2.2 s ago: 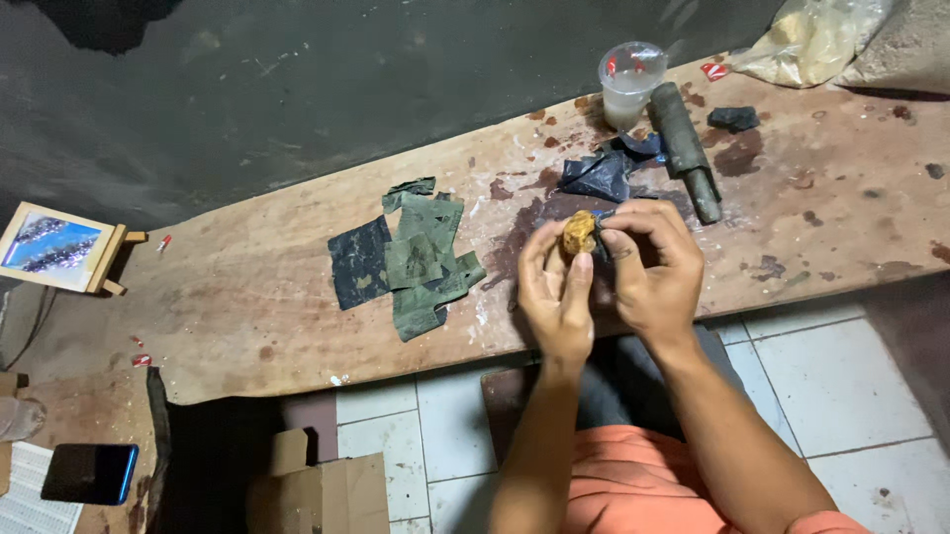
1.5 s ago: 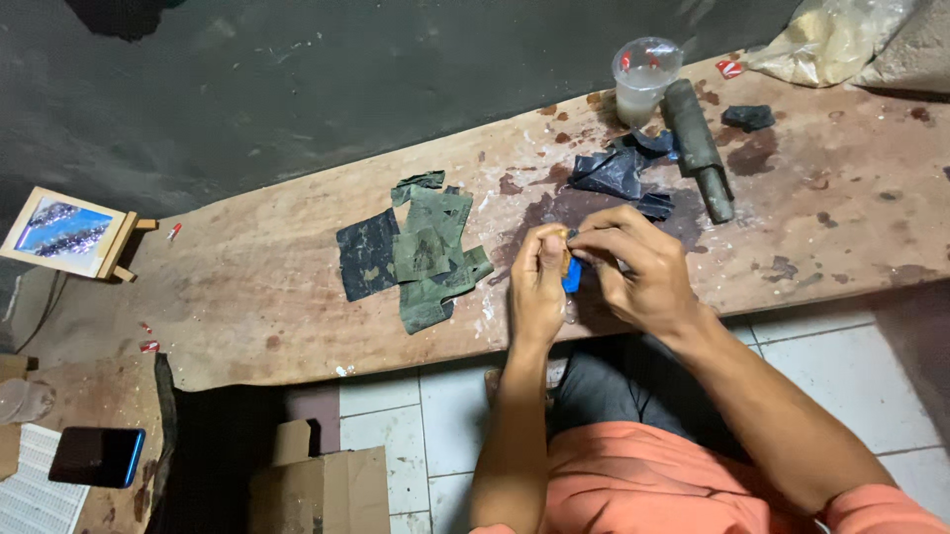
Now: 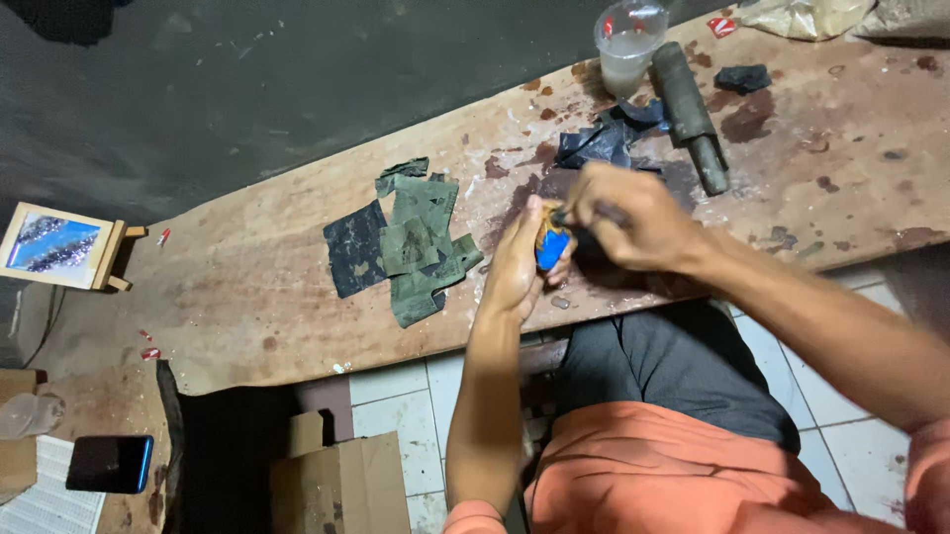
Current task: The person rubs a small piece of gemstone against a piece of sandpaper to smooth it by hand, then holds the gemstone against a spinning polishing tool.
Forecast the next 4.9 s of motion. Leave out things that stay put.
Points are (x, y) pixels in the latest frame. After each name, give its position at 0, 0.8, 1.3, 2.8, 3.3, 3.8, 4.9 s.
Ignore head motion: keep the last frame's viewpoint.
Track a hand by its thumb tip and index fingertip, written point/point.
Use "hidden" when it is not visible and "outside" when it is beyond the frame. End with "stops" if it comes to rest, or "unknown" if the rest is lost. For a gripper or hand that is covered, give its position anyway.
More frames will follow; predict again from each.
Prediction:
blue and amber gemstone: (552, 239) (540, 207) (554, 207) (553, 210) (549, 211) (547, 210) (559, 207)
small folded dark sandpaper piece: (561, 218) (570, 218) (558, 225) (570, 195) (562, 221) (554, 232) (569, 188)
left hand: (534, 199)/(567, 212) (533, 226)/(522, 189) (551, 233)/(534, 221) (561, 240)/(546, 232) (563, 238)/(549, 233) (562, 241)/(551, 233) (564, 235)/(552, 242)
right hand: (584, 213)/(584, 225) (565, 226)/(571, 195) (562, 227)/(564, 221) (569, 192)/(567, 188) (577, 216)/(561, 217) (582, 233)/(558, 231) (575, 182)/(574, 184)

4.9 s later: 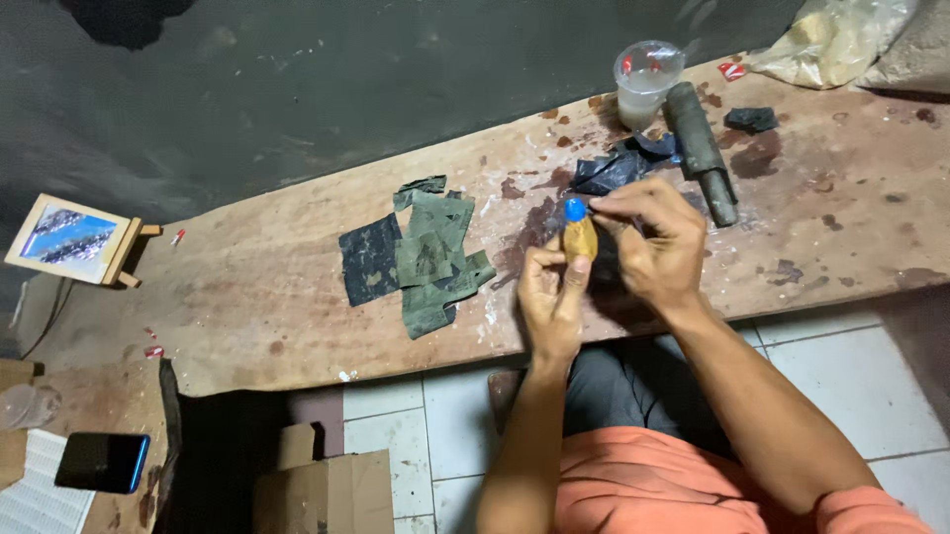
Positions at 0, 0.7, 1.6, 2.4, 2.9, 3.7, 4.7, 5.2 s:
blue and amber gemstone: (579, 230) (578, 226) (576, 249) (579, 254) (554, 240) (558, 242) (551, 238) (570, 254)
small folded dark sandpaper piece: (592, 212) hidden (607, 250) (587, 238) (586, 243) (585, 242) (613, 245) (605, 237)
left hand: (583, 258)/(570, 264) (569, 254)/(562, 212) (565, 259)/(576, 229) (573, 253)/(585, 228) (553, 246)/(540, 226) (543, 245)/(548, 225) (532, 240)/(531, 224) (612, 246)/(594, 222)
right hand: (597, 207)/(598, 209) (602, 258)/(583, 253) (609, 241)/(614, 233) (597, 233)/(593, 233) (592, 241)/(591, 237) (589, 237)/(590, 228) (617, 232)/(622, 220) (617, 235)/(613, 217)

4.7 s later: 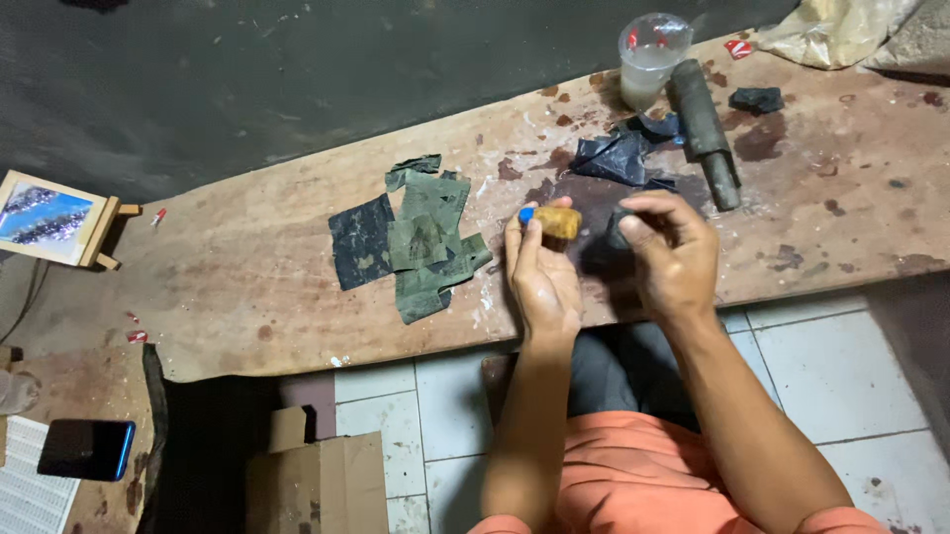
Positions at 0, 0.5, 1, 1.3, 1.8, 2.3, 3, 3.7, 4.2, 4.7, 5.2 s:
blue and amber gemstone: (552, 221) (573, 238) (560, 243) (570, 254) (569, 268) (577, 267) (567, 259) (574, 243) (584, 252) (588, 251) (577, 245)
small folded dark sandpaper piece: (617, 230) (609, 221) (602, 229) (602, 239) (606, 233) (613, 229) (615, 222) (604, 228) (588, 225) (587, 213) (591, 235)
left hand: (533, 223)/(532, 206) (616, 231)/(598, 205) (602, 237)/(589, 233) (604, 244)/(606, 222) (588, 243)/(596, 243) (591, 245)/(605, 236) (599, 231)/(594, 226) (543, 210)/(578, 217) (562, 218)/(587, 223) (561, 221)/(575, 234) (555, 208)/(571, 223)
right hand: (622, 216)/(627, 204) (621, 219)/(618, 200) (610, 234)/(611, 220) (617, 231)/(613, 227) (625, 237)/(627, 233) (624, 228)/(614, 222) (638, 223)/(618, 213) (612, 238)/(618, 235) (593, 236)/(595, 228) (598, 223)/(594, 217) (601, 251)/(595, 243)

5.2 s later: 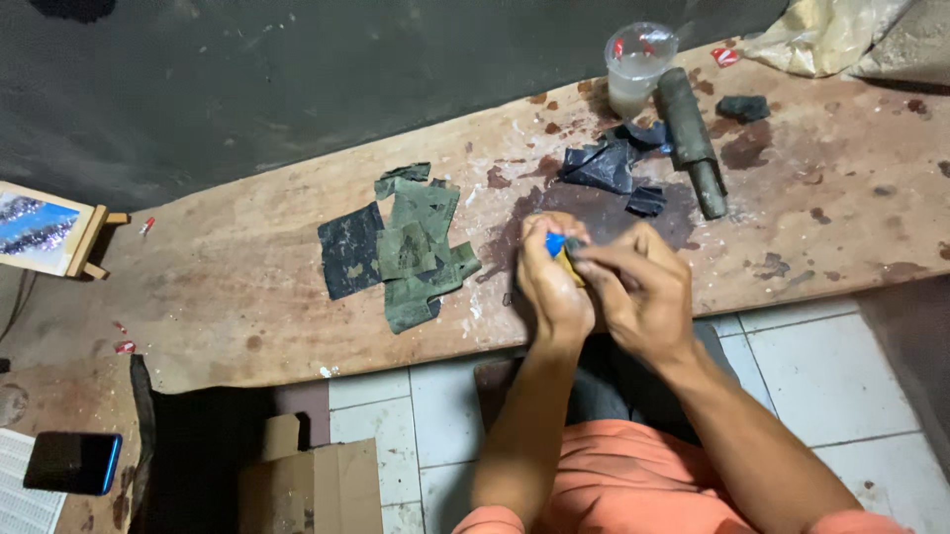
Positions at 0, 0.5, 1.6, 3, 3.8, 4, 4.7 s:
small folded dark sandpaper piece: (574, 246) (582, 267) (572, 279) (571, 270) (583, 275) (592, 258) (601, 289)
left hand: (540, 218)/(556, 233) (492, 221)/(540, 250) (501, 226)/(554, 258) (512, 215)/(526, 225) (516, 229)/(527, 224) (496, 235)/(539, 227) (532, 216)/(545, 208)
right hand: (585, 261)/(579, 254) (589, 281)/(589, 273) (585, 290)/(578, 286) (577, 277)/(577, 275) (588, 289)/(588, 287) (596, 266)/(599, 264) (605, 296)/(607, 291)

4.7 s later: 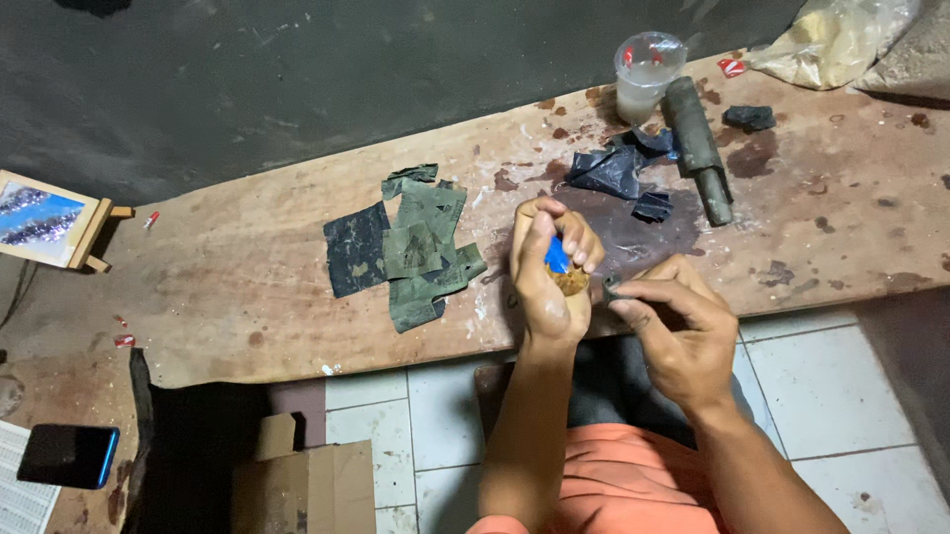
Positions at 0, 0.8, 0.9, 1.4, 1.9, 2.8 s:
blue and amber gemstone: (563, 266) (566, 258) (584, 270) (590, 265) (580, 256) (573, 264)
small folded dark sandpaper piece: (610, 289) (583, 255) (592, 234) (589, 233) (590, 274) (608, 263)
left hand: (543, 216)/(557, 208) (528, 208)/(572, 226) (539, 214)/(583, 236) (553, 217)/(590, 240) (535, 207)/(583, 230) (523, 217)/(559, 238)
right hand: (614, 297)/(616, 292) (588, 258)/(588, 256) (602, 234)/(600, 229) (603, 235)/(602, 228) (598, 282)/(590, 280) (611, 270)/(613, 269)

